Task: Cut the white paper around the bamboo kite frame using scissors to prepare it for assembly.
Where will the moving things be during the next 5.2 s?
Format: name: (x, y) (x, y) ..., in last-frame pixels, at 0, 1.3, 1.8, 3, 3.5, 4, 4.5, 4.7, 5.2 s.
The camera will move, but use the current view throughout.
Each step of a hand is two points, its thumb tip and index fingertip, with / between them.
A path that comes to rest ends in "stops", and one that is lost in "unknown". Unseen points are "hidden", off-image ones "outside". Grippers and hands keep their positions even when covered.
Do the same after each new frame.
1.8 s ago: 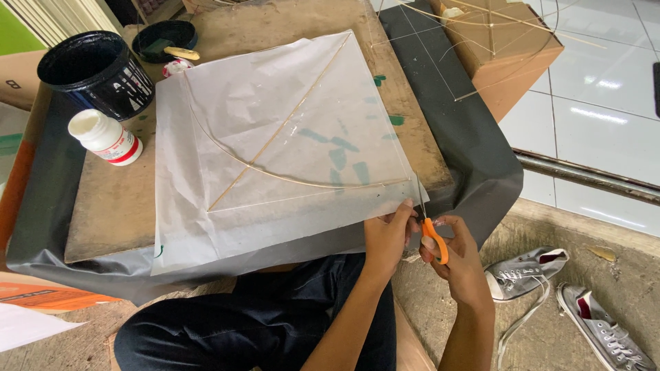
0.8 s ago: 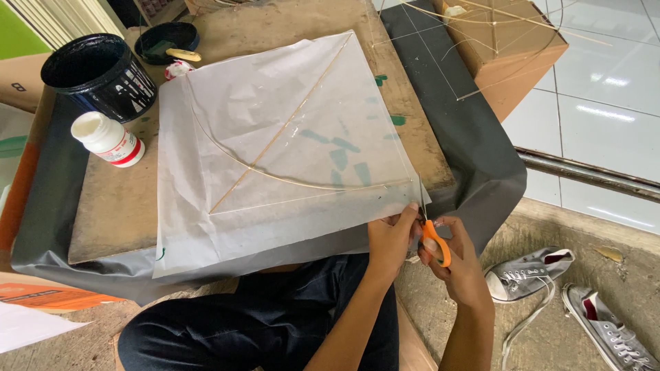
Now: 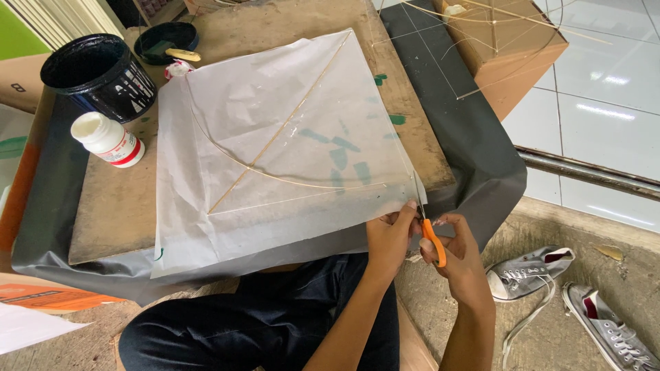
orange-handled scissors: (428, 226) (429, 234) (419, 211) (441, 252) (460, 247) (438, 257) (431, 245) (435, 244) (428, 227)
left hand: (413, 202)/(415, 219) (442, 238)/(451, 227) (416, 210)/(435, 213) (439, 241)/(467, 229) (413, 240)/(420, 268) (401, 208)/(411, 230) (412, 204)/(418, 221) stops
right hand: (423, 240)/(434, 228) (436, 259)/(462, 215) (485, 238)/(501, 230) (435, 281)/(435, 220) (463, 273)/(430, 244) (436, 276)/(427, 247) (429, 259)/(419, 236) (441, 261)/(423, 237) (424, 242)/(420, 219)

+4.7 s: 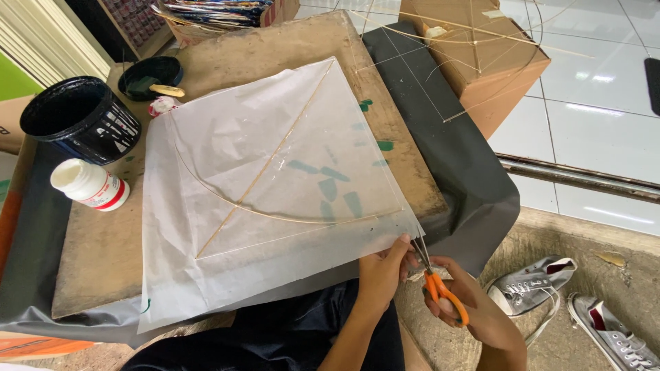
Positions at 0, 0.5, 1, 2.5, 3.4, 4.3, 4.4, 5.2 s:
orange-handled scissors: (431, 274) (422, 256) (422, 253) (420, 254) (418, 255) (418, 250) stops
left hand: (406, 235)/(415, 253) (406, 233)/(412, 253) (408, 232)/(410, 251) (408, 234)/(409, 255) (406, 234)/(408, 255) (399, 229)/(398, 248) (403, 229)/(400, 256) (401, 231)/(403, 262)
right hand: (437, 295)/(419, 266) (419, 274)/(414, 246) (417, 272)/(416, 245) (414, 273)/(415, 243) (413, 273)/(417, 246) (414, 268)/(418, 241) stops

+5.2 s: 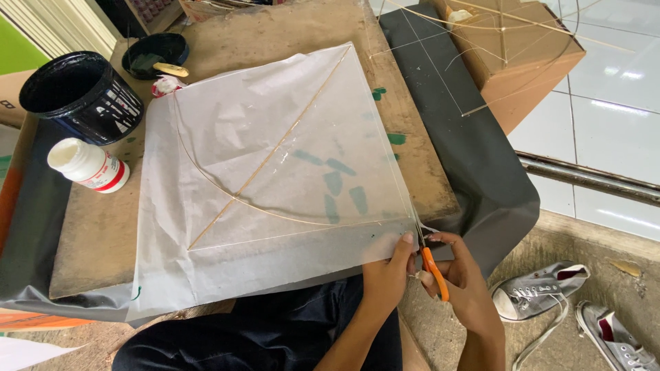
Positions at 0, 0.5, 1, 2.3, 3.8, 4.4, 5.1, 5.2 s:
left hand: (409, 233)/(409, 265) (410, 235)/(409, 266) (409, 235)/(408, 264) (383, 231)/(396, 264) (405, 251)/(415, 279) (365, 216)/(369, 219) (390, 198)/(389, 196) (406, 192)/(408, 191)
right hand: (420, 271)/(426, 242) (418, 270)/(424, 247) (417, 270)/(423, 250) (418, 263)/(429, 247) (421, 263)/(434, 253) (421, 260)/(436, 250) (416, 255)/(432, 251) (414, 256)/(431, 251)

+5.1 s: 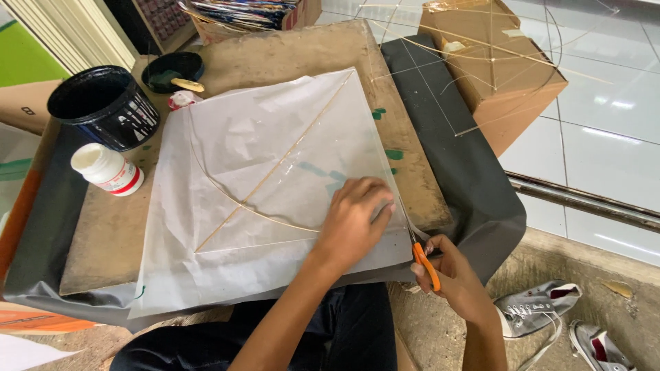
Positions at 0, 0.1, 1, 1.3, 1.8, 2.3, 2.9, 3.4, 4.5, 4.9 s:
left hand: (389, 207)/(388, 205) (404, 202)/(406, 201) (407, 214)/(400, 209) (426, 227)/(408, 223) (412, 227)/(409, 210) (404, 220)/(408, 219) (408, 225)/(406, 218) (401, 201)/(419, 206) (421, 194)/(430, 207) (424, 196)/(430, 204)

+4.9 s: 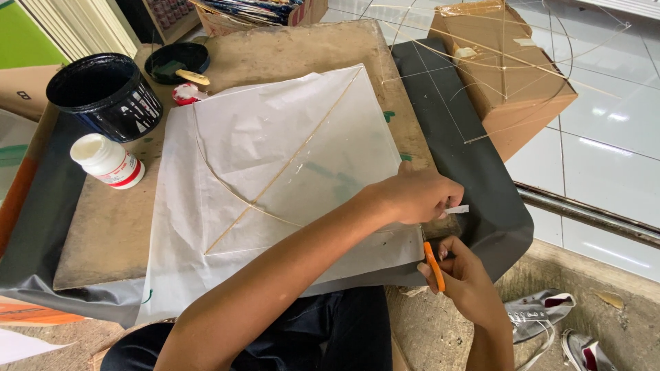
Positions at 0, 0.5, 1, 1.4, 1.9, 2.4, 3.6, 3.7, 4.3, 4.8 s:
orange-handled scissors: (428, 250) (428, 249) (428, 244) (428, 237) (428, 237) (426, 238) (427, 240) (429, 238) (430, 235) (440, 232)
white paper with bamboo kite frame: (283, 190) (282, 188) (279, 186) (280, 185) (279, 185) (277, 183) stops
left hand: (434, 203)/(440, 212) (436, 204)/(441, 211) (441, 202)/(443, 206) (444, 200)/(448, 203) (444, 199)/(449, 198) (446, 200)/(449, 189) (385, 223)/(385, 209) (386, 231)/(384, 215) (407, 222)/(407, 204) (411, 215)/(409, 214)
right hand: (422, 266)/(444, 264) (421, 266)/(444, 265) (420, 257)/(440, 257) (419, 249)/(441, 250) (419, 251)/(443, 251) (419, 255)/(443, 254) (420, 252)/(439, 254) (421, 250)/(441, 252) (426, 243)/(438, 250) (435, 240)/(451, 246)

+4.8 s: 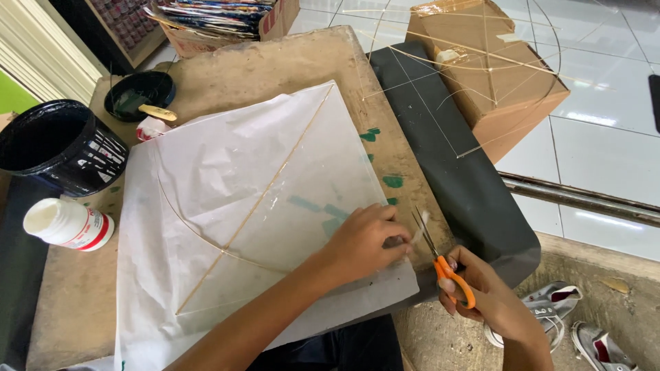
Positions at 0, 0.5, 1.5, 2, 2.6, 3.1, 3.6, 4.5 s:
orange-handled scissors: (441, 264) (445, 279) (433, 271) (431, 271) (434, 273) (434, 274) (430, 266) (407, 212)
white paper with bamboo kite frame: (258, 225) (257, 225) (257, 221) (259, 222) (259, 223) (259, 225) (258, 224) (252, 206)
left hand: (409, 249)/(407, 246) (402, 231)/(402, 236) (407, 220)/(400, 221) (428, 242)/(427, 228) (415, 218)/(415, 234) (433, 229)/(407, 227) (404, 196)/(400, 206) (379, 156)/(383, 154)
right hand: (438, 275)/(455, 277) (442, 300)/(453, 291) (430, 291)/(443, 282) (428, 292)/(439, 285) (431, 295)/(447, 288) (430, 298)/(448, 292) (423, 285)/(442, 281) (409, 233)/(420, 216)

